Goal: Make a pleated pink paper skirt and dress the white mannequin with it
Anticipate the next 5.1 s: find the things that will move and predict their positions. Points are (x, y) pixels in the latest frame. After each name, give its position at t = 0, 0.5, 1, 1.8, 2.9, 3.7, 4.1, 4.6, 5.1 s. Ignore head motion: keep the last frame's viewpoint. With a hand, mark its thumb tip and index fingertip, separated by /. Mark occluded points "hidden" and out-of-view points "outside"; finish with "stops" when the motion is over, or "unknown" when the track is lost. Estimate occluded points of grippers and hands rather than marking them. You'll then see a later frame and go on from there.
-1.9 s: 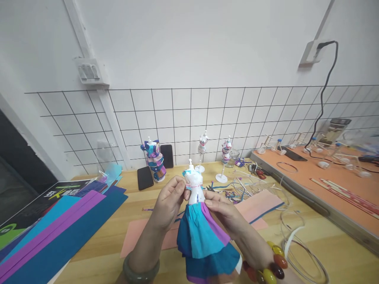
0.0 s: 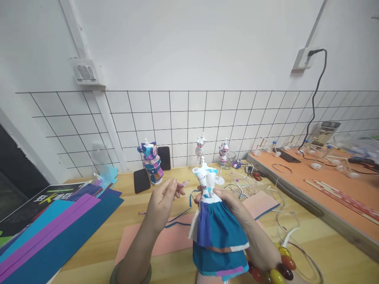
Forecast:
white mannequin with multicolored paper skirt: (213, 221) (201, 220) (206, 219) (200, 227) (196, 230) (195, 235) (195, 240) (194, 237) (192, 242)
left hand: (177, 180)/(183, 189) (183, 186)/(177, 189) (188, 189)/(192, 184) (194, 186)/(197, 188) (196, 190)/(192, 202) (196, 191)/(194, 205) (197, 193)/(194, 211) (195, 190)/(192, 208) (196, 193)/(191, 212)
right hand: (210, 191)/(204, 194) (206, 193)/(199, 193) (197, 194)/(200, 186) (201, 199)/(198, 198) (201, 202)/(195, 201) (202, 204)/(201, 211) (202, 207)/(203, 220) (201, 208)/(201, 212) (201, 208)/(200, 221)

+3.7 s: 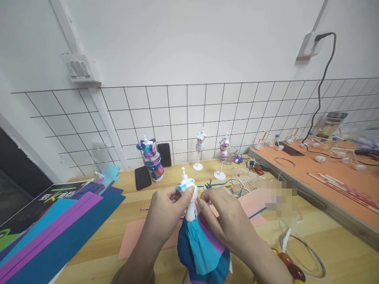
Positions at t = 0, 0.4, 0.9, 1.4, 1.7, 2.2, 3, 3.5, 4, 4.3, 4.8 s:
white mannequin with multicolored paper skirt: (195, 232) (195, 236) (194, 234) (192, 238) (191, 237) (193, 238) (191, 236) (203, 225) (198, 227) (198, 227) (195, 228)
left hand: (195, 188)/(193, 202) (197, 190)/(193, 207) (194, 187)/(192, 205) (196, 190)/(190, 209) (192, 188)/(190, 207) (195, 189)/(190, 209) (184, 186)/(187, 202) (192, 186)/(193, 197) (206, 204)/(206, 199) (203, 204)/(207, 196) (192, 203)/(203, 197)
right hand: (201, 201)/(201, 207) (202, 203)/(203, 217) (200, 204)/(201, 209) (200, 205)/(200, 217) (203, 200)/(202, 214) (201, 204)/(204, 219) (206, 193)/(202, 212) (211, 195)/(211, 205) (206, 197)/(208, 211) (210, 190)/(207, 202) (223, 177)/(217, 186)

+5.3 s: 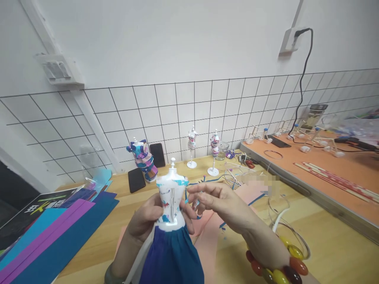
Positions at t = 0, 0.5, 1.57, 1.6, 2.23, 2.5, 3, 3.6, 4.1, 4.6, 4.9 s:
white mannequin with multicolored paper skirt: (172, 234) (181, 235) (150, 191) (150, 191) (148, 192) (151, 193) (162, 197) (166, 205) (165, 211) (163, 217) (163, 219)
long white tape strip: (278, 219) (278, 219) (278, 219) (278, 219) (278, 219) (278, 219) (278, 219) (278, 219) (278, 219) (272, 227) (273, 228)
left hand: (166, 209)/(181, 207) (173, 215)/(190, 209) (130, 173)/(136, 165) (130, 174)/(136, 165) (137, 175)/(139, 171) (145, 177)/(146, 172) (164, 185)/(161, 179) (172, 189)/(164, 184) (172, 196)/(166, 190) (173, 207)/(173, 204) (170, 207)/(167, 195)
right hand: (196, 194)/(189, 193) (195, 195)/(198, 206) (216, 182)/(217, 182) (216, 183)/(217, 181) (218, 188)/(218, 186) (227, 186)/(218, 186) (214, 226)/(206, 232) (224, 279)/(205, 249) (280, 239)/(283, 248) (287, 245)/(292, 256) (283, 249)/(288, 261)

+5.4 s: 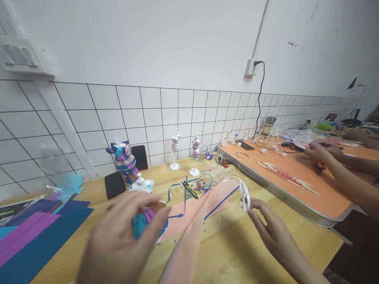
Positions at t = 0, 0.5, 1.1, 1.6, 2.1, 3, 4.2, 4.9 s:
long white tape strip: (245, 196) (220, 209) (230, 199) (226, 203) (227, 201) (234, 202) (238, 231) (230, 223)
left hand: (165, 205)/(159, 202) (212, 225)/(215, 241) (196, 209)/(194, 225) (200, 209)/(203, 224) (212, 229)/(217, 242) (221, 216)/(219, 225) (220, 236)/(217, 244) (207, 232)/(210, 238)
right hand: (249, 213)/(245, 211) (222, 229)/(217, 228) (228, 216)/(225, 216) (223, 221)/(219, 219) (221, 219)/(218, 219) (223, 217)/(219, 214) (230, 217)/(223, 218) (226, 229)/(223, 233)

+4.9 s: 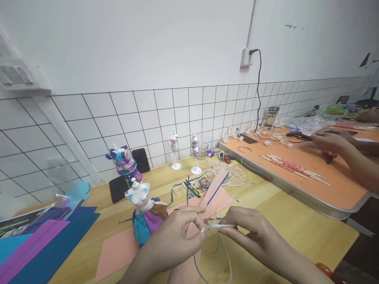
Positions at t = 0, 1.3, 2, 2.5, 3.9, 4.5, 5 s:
white mannequin with multicolored paper skirt: (146, 217) (146, 217) (146, 217) (146, 217) (151, 240) (153, 240) (152, 232)
long white tape strip: (213, 227) (144, 213) (145, 212) (145, 210) (150, 219) (154, 219) (154, 214)
left hand: (204, 233)/(207, 239) (141, 217)/(136, 233) (138, 214)/(130, 227) (137, 211)/(132, 222) (142, 220)/(134, 232) (145, 217)/(137, 225) (144, 212)/(137, 221)
right hand: (223, 229)/(221, 233) (160, 206)/(160, 208) (159, 200)/(160, 206) (158, 199)/(160, 205) (157, 212)/(160, 216) (162, 217)/(165, 220) (165, 209)/(168, 216)

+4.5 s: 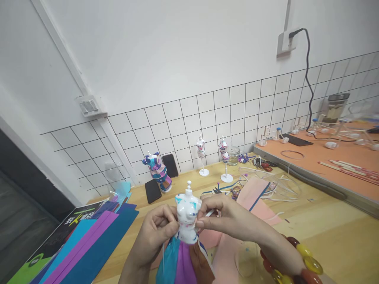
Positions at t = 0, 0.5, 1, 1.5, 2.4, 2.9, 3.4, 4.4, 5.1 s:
white mannequin with multicolored paper skirt: (187, 246) (186, 238) (194, 248) (201, 251) (200, 225) (199, 223) (198, 227) (190, 226) (192, 229)
long white tape strip: (187, 226) (187, 220) (192, 225) (198, 231) (197, 220) (198, 229) (195, 232) (189, 230) (181, 230)
left hand: (179, 222)/(172, 228) (178, 217)/(171, 224) (187, 220)/(179, 226) (194, 219)/(188, 224) (200, 230)/(197, 241) (183, 206)/(186, 228) (200, 214)/(196, 201) (190, 211)/(188, 197) (192, 211)/(188, 194)
right hand: (195, 225)/(198, 229) (197, 216)/(201, 225) (200, 227)/(199, 226) (205, 240)/(203, 232) (197, 210)/(197, 210) (199, 206)/(199, 208) (200, 208)/(198, 212) (206, 206)/(213, 221) (203, 202)/(206, 213)

